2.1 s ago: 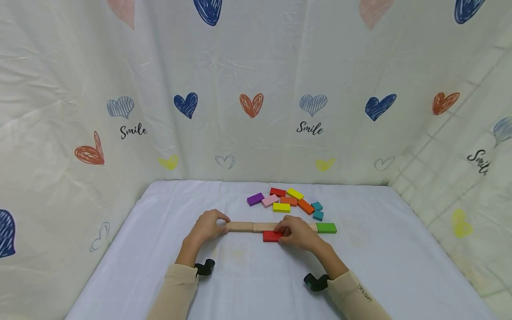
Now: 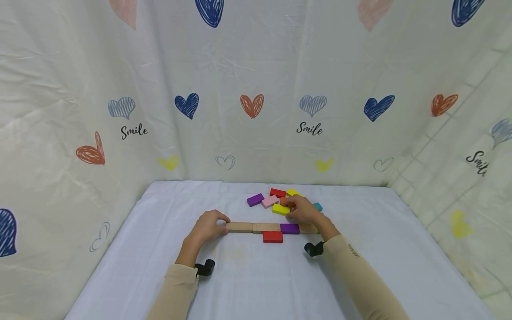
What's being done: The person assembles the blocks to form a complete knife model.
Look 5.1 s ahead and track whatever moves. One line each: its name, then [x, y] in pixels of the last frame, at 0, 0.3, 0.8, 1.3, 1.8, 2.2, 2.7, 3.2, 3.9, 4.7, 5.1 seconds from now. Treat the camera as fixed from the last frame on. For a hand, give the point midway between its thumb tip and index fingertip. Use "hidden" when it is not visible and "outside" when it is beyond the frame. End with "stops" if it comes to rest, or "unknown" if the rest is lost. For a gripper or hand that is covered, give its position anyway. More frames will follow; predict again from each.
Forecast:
yellow rectangular block: [281, 210] [282, 211] [285, 211] [293, 216] [300, 230] [298, 237] [296, 238] stops
right hand: [291, 212] [291, 213] [294, 212] [302, 218] [308, 231] [307, 239] [305, 240] [306, 240] [303, 239] [305, 232] [313, 209]

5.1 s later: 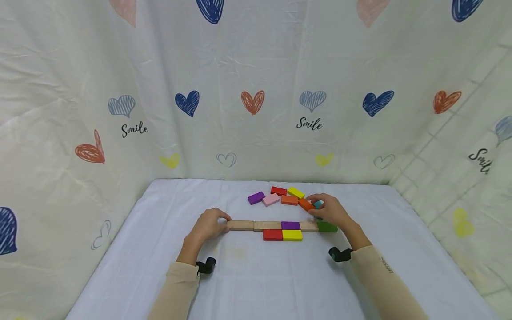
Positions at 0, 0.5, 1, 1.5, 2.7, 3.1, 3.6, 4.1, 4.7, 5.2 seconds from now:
orange rectangular block: [306, 205] [307, 206] [307, 205] [312, 208] [318, 235] [316, 236] stops
right hand: [314, 207] [312, 207] [313, 206] [319, 209] [323, 237] [321, 238] [324, 238] [323, 237] [322, 236] [321, 232]

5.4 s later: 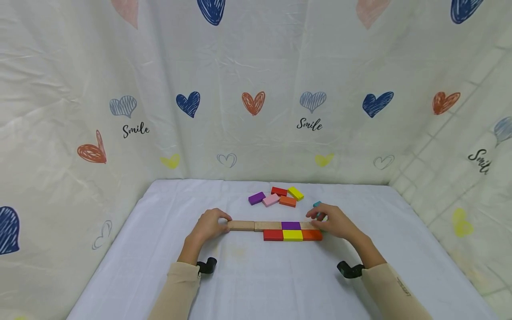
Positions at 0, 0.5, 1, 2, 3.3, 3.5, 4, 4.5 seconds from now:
orange rectangular block: [288, 202] [288, 202] [288, 201] [288, 204] [275, 244] stops
right hand: [316, 221] [299, 204] [296, 203] [296, 206] [282, 246] stops

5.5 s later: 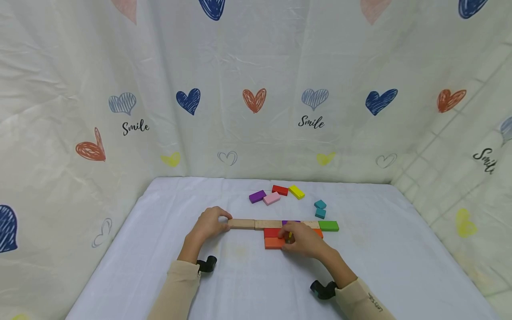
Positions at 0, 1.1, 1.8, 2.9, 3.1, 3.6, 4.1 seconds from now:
yellow rectangular block: [297, 191] [297, 191] [297, 191] [300, 190] [302, 193] [302, 214] [298, 235]
right hand: [287, 245] [301, 208] [304, 190] [308, 192] [310, 196] [309, 217] [306, 237]

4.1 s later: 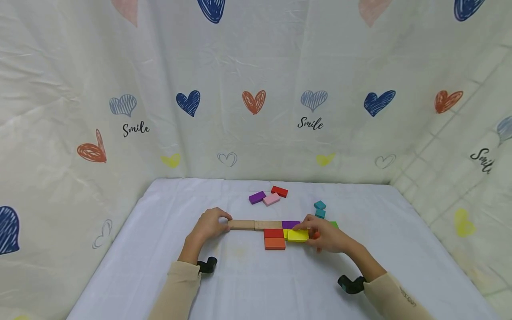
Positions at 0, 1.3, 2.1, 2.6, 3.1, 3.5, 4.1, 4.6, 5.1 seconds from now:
pink rectangular block: [271, 199] [271, 199] [271, 199] [271, 199] [271, 199] [272, 201] [276, 204] [291, 209] [310, 223]
right hand: [306, 238] [308, 246] [308, 235] [296, 206] [283, 200] [281, 201] [285, 205] [300, 212] [320, 224]

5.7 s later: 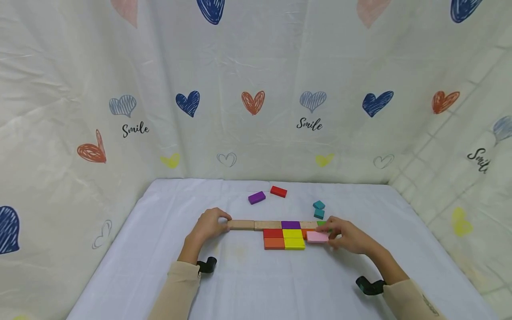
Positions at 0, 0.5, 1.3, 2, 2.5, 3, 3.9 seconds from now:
right hand: [328, 238] [327, 244] [328, 245] [326, 245] [326, 245] [325, 228] [291, 193]

